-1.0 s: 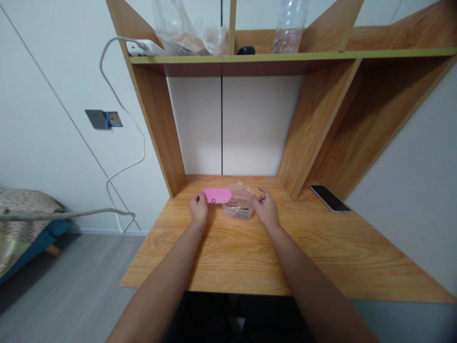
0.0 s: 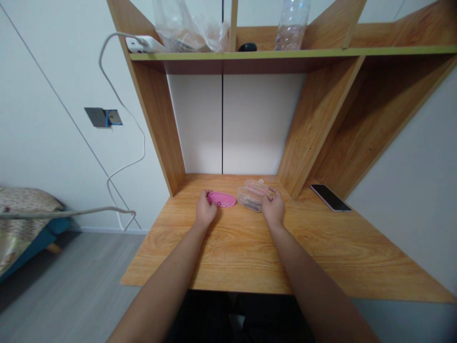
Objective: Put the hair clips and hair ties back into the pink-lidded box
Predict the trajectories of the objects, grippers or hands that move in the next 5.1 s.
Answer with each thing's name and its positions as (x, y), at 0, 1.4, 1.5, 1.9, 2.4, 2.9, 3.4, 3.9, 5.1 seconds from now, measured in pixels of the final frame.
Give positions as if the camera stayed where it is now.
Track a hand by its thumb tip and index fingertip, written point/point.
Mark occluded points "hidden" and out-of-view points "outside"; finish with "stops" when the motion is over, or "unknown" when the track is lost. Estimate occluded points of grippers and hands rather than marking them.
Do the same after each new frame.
pink oval tray: (221, 199) (193, 193) (191, 192) (193, 192) (185, 191) stops
clear box with pink-handled lid: (253, 196) (252, 195) (251, 195) (251, 195) (251, 195) (244, 193) (237, 193) stops
black hair clip: hidden hidden hidden hidden hidden (246, 199) (241, 199) (240, 200) (240, 207)
right hand: (266, 196)/(268, 189) (263, 197)/(264, 189) (263, 197)/(264, 189) (262, 196)/(263, 189) (262, 197)/(263, 189) (256, 196)/(255, 187) (253, 195)/(256, 183) (253, 193)/(249, 191) (255, 193)/(251, 201)

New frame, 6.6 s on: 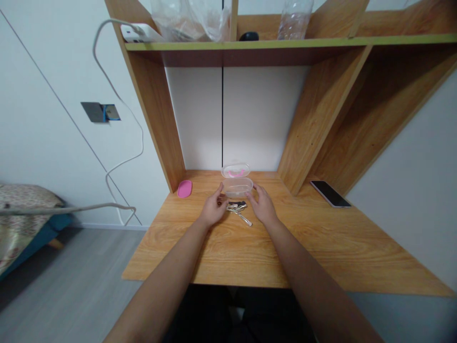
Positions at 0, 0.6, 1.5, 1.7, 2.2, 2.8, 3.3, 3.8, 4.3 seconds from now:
pink oval tray: (184, 189) (184, 189) (185, 188) (186, 188) (195, 189) stops
ornate gold hair clip: (232, 209) (232, 209) (232, 209) (232, 209) (232, 209) (232, 209) (233, 210) (230, 201) (228, 194)
ornate gold hair clip: (240, 208) (240, 208) (240, 208) (240, 208) (240, 208) (240, 208) (240, 209) (247, 196) (249, 196)
left hand: (229, 201)/(223, 184) (229, 206)/(226, 185) (209, 197)/(198, 188) (210, 198)/(198, 189) (211, 198)/(204, 195) (230, 212)/(229, 208) (230, 212)/(230, 212) (230, 204)/(230, 205) (227, 196)/(227, 190)
right hand: (248, 193)/(250, 184) (248, 197)/(248, 186) (252, 194)/(253, 183) (254, 193)/(253, 185) (243, 200)/(241, 199) (242, 204)/(243, 204) (244, 202)/(247, 206) (254, 189)/(254, 193) (252, 189)/(251, 187)

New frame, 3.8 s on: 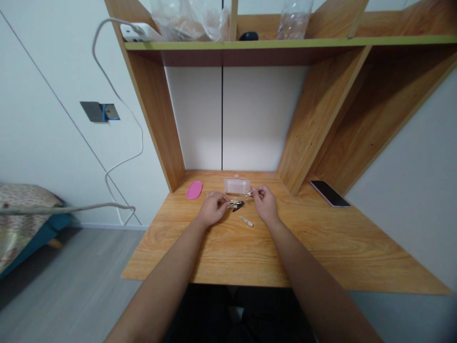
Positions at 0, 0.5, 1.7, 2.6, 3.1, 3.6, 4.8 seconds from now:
ornate gold hair clip: (247, 195) (249, 196) (235, 195) (242, 193) (241, 194) (241, 194) (239, 197)
left hand: (230, 204)/(230, 204) (227, 196)/(227, 189) (233, 200)/(229, 197) (232, 200)/(230, 194) (234, 201)/(230, 196) (234, 202)/(230, 196) (235, 206)/(232, 202)
right hand: (253, 189)/(253, 193) (252, 189)/(250, 186) (238, 200)/(239, 193) (238, 199)/(242, 197) (238, 200)/(242, 196) (238, 200)/(242, 196) (236, 205)/(236, 199)

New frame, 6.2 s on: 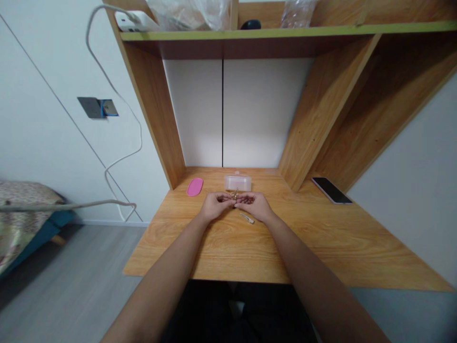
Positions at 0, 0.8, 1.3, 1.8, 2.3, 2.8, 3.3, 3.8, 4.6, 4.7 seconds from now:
ornate gold hair clip: (233, 195) (233, 194) (228, 188) (224, 184) (222, 186) (226, 188) hidden hidden hidden hidden
ornate gold hair clip: (237, 194) (237, 192) (230, 186) (225, 182) (224, 186) (228, 188) hidden hidden hidden hidden
left hand: (236, 202)/(234, 199) (234, 199)/(232, 197) (229, 194)/(228, 192) (224, 190)/(222, 188) (223, 190)/(223, 186) (225, 190)/(224, 183) (225, 196)/(228, 188) (223, 196)/(224, 185) (233, 207)/(233, 206) (234, 207)/(234, 207)
right hand: (234, 205)/(235, 199) (239, 197)/(238, 196) (244, 193)/(245, 176) (246, 193)/(241, 183) (244, 195)/(237, 190) (244, 196)/(237, 190) (244, 196)/(238, 188) (247, 194)/(242, 186) (242, 200)/(241, 201) (243, 200)/(242, 202)

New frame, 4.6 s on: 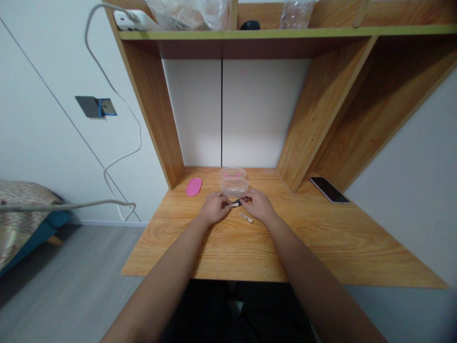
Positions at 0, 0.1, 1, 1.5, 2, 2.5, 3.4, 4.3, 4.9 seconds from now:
cream hair clip: (234, 204) (235, 204) (234, 199) (234, 196) (234, 193) (232, 189) (235, 192) (232, 188) (232, 188)
cream hair clip: (246, 217) (246, 217) (249, 216) (240, 195) (240, 191) (246, 191) (239, 191) (241, 187) (242, 187)
left hand: (232, 206)/(232, 206) (233, 207)/(233, 206) (247, 216)/(247, 216) (238, 199)/(235, 197) (237, 198)/(237, 193) (233, 194)/(233, 193) (237, 199)/(237, 198) stops
right hand: (241, 200)/(240, 200) (242, 199)/(241, 201) (250, 191)/(248, 199) (237, 201)/(236, 198) (240, 195)/(238, 189) (241, 194)/(241, 187) (238, 197)/(239, 195) stops

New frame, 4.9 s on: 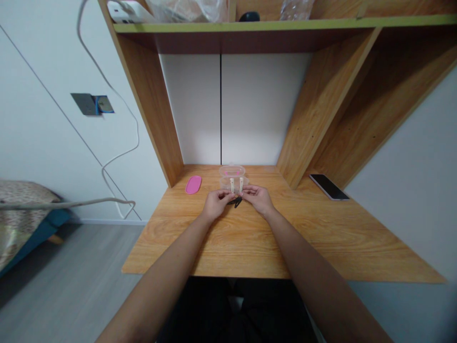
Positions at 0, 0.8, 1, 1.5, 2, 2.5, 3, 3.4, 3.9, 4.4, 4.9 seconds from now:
cream hair clip: (232, 186) (232, 186) (232, 186) (234, 188) (233, 191) (232, 192) (230, 189) (243, 177) (241, 179) hidden hidden
cream hair clip: (241, 185) (241, 185) (241, 186) (238, 187) (235, 190) (235, 190) (234, 189) (245, 176) (243, 178) hidden hidden
left hand: (236, 195)/(236, 195) (236, 195)/(236, 195) (236, 195)/(235, 194) (237, 197)/(238, 198) (237, 202)/(238, 201) (238, 201)/(236, 203) (238, 199)/(237, 204) (237, 198)/(236, 202) (229, 193)/(231, 193) (231, 200)/(232, 200) (234, 204)/(233, 204)
right hand: (239, 194)/(240, 190) (238, 194)/(239, 193) (239, 195)/(239, 193) (238, 195)/(236, 193) (236, 198)/(235, 197) (236, 198)/(234, 197) (237, 195)/(235, 196) (249, 184)/(247, 184) (247, 182)/(245, 180) (247, 191)/(247, 194) (243, 198)/(242, 200)

